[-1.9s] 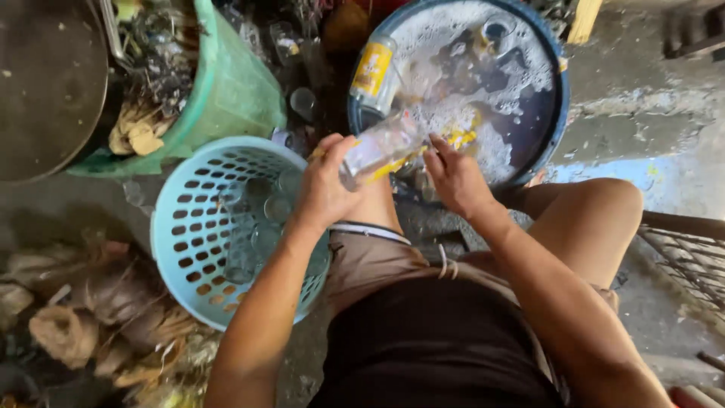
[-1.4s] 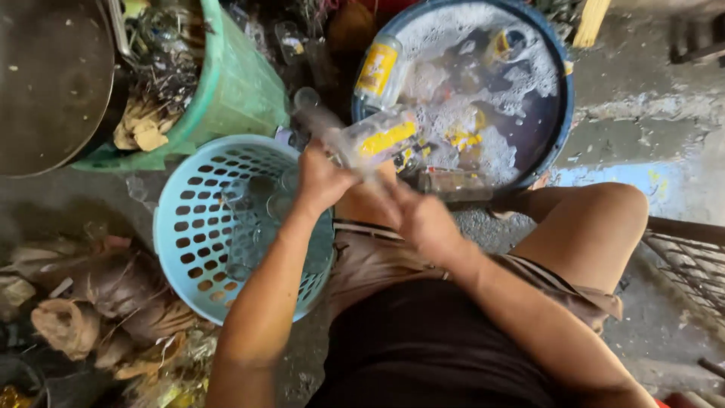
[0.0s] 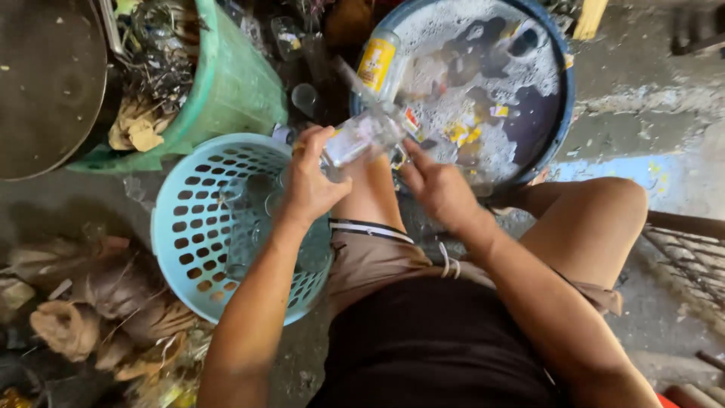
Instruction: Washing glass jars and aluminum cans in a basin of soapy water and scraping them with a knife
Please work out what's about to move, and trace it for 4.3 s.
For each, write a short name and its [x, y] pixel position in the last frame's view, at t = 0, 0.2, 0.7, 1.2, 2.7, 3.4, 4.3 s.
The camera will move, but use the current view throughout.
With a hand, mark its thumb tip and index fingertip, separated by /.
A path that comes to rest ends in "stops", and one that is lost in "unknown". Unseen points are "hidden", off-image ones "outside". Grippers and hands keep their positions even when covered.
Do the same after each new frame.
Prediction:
kitchen knife: [382, 111] [400, 125] [406, 117] [444, 147] [430, 139] [353, 146] [348, 165]
left hand: [344, 178]/[333, 129] [345, 177]/[339, 131] [346, 175]/[347, 134] [354, 176]/[334, 128] [359, 183]/[334, 141] [355, 180]/[334, 141] [356, 170]/[329, 141]
right hand: [406, 171]/[404, 143] [405, 174]/[406, 152] [419, 152]/[423, 133] [442, 159]/[446, 141] [432, 148]/[436, 136] [399, 213]/[387, 175] [374, 208]/[367, 180]

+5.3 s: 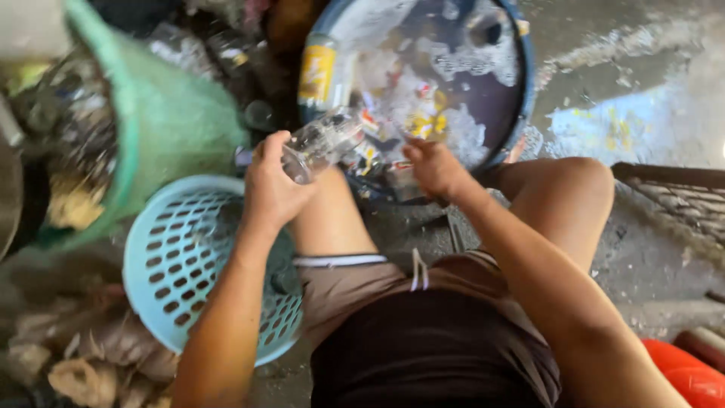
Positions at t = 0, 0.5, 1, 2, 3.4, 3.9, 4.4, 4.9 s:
kitchen knife: [402, 134] [449, 119] [446, 102] [450, 129] [412, 123] [425, 120] [444, 121] [462, 123]
glass jar with yellow label: [325, 144] [405, 77] [410, 79] [410, 75] [394, 100] [392, 106] [409, 87] [342, 82]
left hand: [320, 176]/[287, 135] [388, 84]/[393, 55] [400, 90]/[403, 52] [400, 100]/[384, 64] [394, 119]/[366, 109] [398, 118]/[373, 112] [409, 79]/[389, 102] [341, 109]/[315, 73]
right hand: [404, 147]/[401, 141] [449, 134]/[440, 148] [450, 127]/[440, 133] [453, 129]/[447, 133] [411, 149]/[410, 131] [424, 139]/[424, 126] [446, 141]/[440, 160] [473, 144]/[478, 154]

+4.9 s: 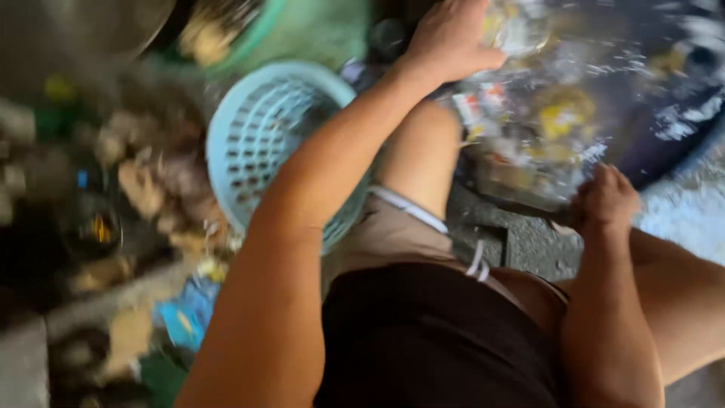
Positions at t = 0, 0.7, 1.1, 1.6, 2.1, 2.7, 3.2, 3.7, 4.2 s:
kitchen knife: [601, 142] [628, 159] [610, 164] [602, 175] [625, 151] outside outside outside [668, 131]
glass jar with yellow label: [515, 28] [272, 149] [282, 156] stops
glass jar with yellow label: hidden [567, 114] [567, 114] [567, 114] [567, 114] [567, 114] [554, 122] [584, 94] [570, 43]
left hand: [495, 58]/[494, 4] [277, 159]/[259, 155] [278, 179]/[262, 153] [273, 179]/[249, 152] [270, 175]/[242, 154] [549, 126]/[543, 116] [539, 155]/[526, 121] [576, 114]/[569, 75] [554, 66]/[555, 7]
right hand: [598, 169]/[597, 183] [613, 193]/[604, 202] [596, 191]/[594, 207] [587, 190]/[582, 207] [602, 176]/[597, 188] [701, 85]/[713, 75] outside outside [648, 137]/[650, 142]

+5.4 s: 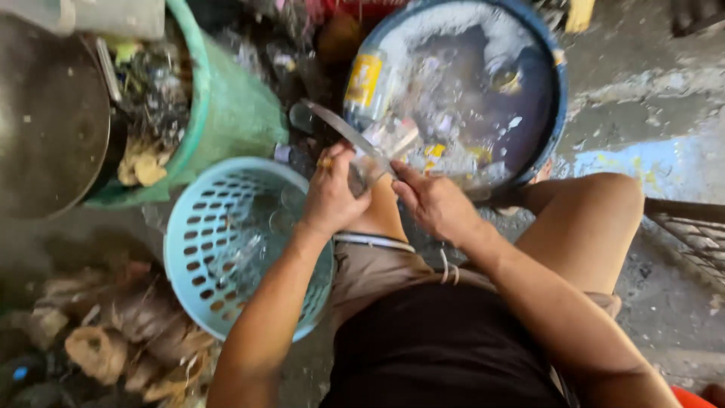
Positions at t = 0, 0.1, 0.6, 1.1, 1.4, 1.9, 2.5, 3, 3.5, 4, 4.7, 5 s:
kitchen knife: [362, 145] [441, 127] [369, 154] [377, 149] [416, 150] [410, 147] [353, 174] [366, 170] [379, 166] [393, 161] [417, 151] [412, 153]
glass jar with yellow label: [383, 151] [373, 150] [358, 152] [371, 140] [358, 136] [372, 135] [362, 144] [357, 139] [358, 138] [355, 163] [358, 170] [365, 167]
left hand: [367, 183]/[354, 151] [365, 181]/[344, 147] [358, 167]/[330, 148] [355, 174]/[330, 150] [341, 156]/[335, 160] [342, 148]/[321, 130] [358, 179]/[323, 143] [364, 170]/[331, 127] [363, 166]/[329, 128] [355, 198]/[322, 157] [339, 197]/[323, 166] [346, 193]/[331, 162]
right hand: [394, 186]/[390, 168] [430, 154]/[426, 143] [399, 200]/[395, 174] [404, 184]/[399, 156] [428, 173]/[431, 173] [435, 163]/[449, 195] [408, 204]/[402, 180] unknown

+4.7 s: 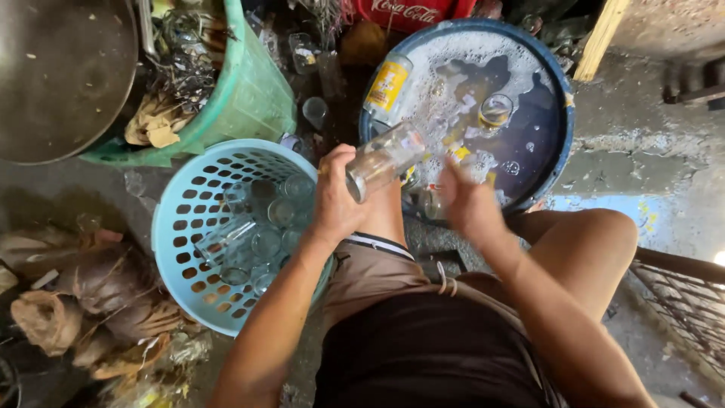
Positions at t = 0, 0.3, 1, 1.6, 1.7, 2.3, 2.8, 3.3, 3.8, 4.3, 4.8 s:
kitchen knife: [444, 153] [439, 153] [529, 165] [465, 141] [470, 148] [510, 151] [502, 167] [502, 167] [564, 97] [634, 69] [673, 78]
glass jar with yellow label: [385, 161] [392, 159] [454, 118] [449, 111] [444, 108] [206, 205] [247, 190] [271, 179] hidden hidden hidden
glass jar with yellow label: [495, 111] [495, 111] [495, 111] [495, 111] [495, 111] [495, 111] [495, 111] [495, 111] [495, 111] [495, 111] [543, 88]
left hand: [362, 184]/[355, 150] [369, 181]/[362, 148] [435, 132]/[444, 100] [441, 126]/[429, 93] [436, 121]/[422, 88] [234, 214]/[185, 190] [272, 194]/[241, 185] [288, 181]/[263, 170] [280, 175]/[243, 152] [471, 142]/[460, 106] [519, 120]/[513, 86]
right hand: [434, 178]/[436, 160] [434, 178]/[435, 159] [515, 172]/[503, 179] [472, 158]/[462, 164] [466, 162]/[461, 168] [514, 183]/[509, 200] [507, 200]/[506, 216] [501, 198]/[501, 204] [555, 127]/[550, 131] [634, 72]/[607, 80] [674, 80]/[654, 95]

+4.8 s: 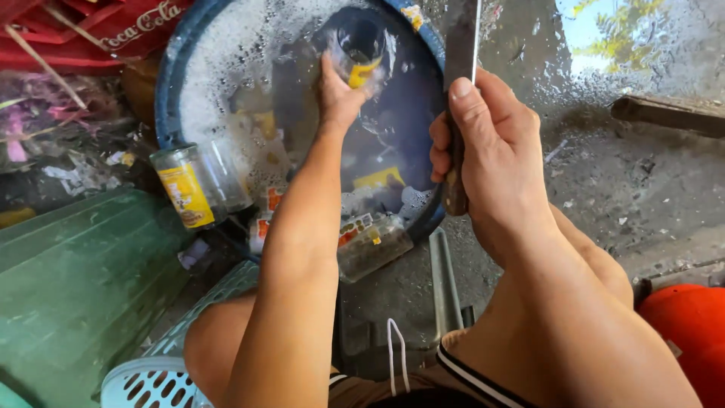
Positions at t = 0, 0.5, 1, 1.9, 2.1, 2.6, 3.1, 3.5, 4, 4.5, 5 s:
kitchen knife: [460, 70] [450, 81] [337, 235] [270, 331] [175, 381] [192, 382] [249, 314] [193, 382] [227, 342] [204, 338] [206, 347]
glass jar with yellow label: [358, 51] [346, 89] [252, 273] [178, 403] [179, 404] [176, 403] outside outside outside outside outside
left hand: [375, 85]/[335, 49] [358, 100]/[354, 86] [263, 246]/[275, 219] [226, 364]/[167, 337] [225, 367]/[174, 346] [211, 368]/[173, 352] [209, 378]/[158, 349] [220, 376]/[151, 366] [217, 404]/outside outside [215, 402]/[152, 395]
right hand: [459, 81]/[451, 115] [447, 83]/[435, 109] [347, 245]/[355, 260] [278, 366]/[283, 328] outside/[253, 369] [258, 398]/[256, 368] [280, 348]/[282, 332] outside/[247, 370] [257, 382]/[251, 344] [248, 382]/[239, 346] [246, 392]/[238, 351]

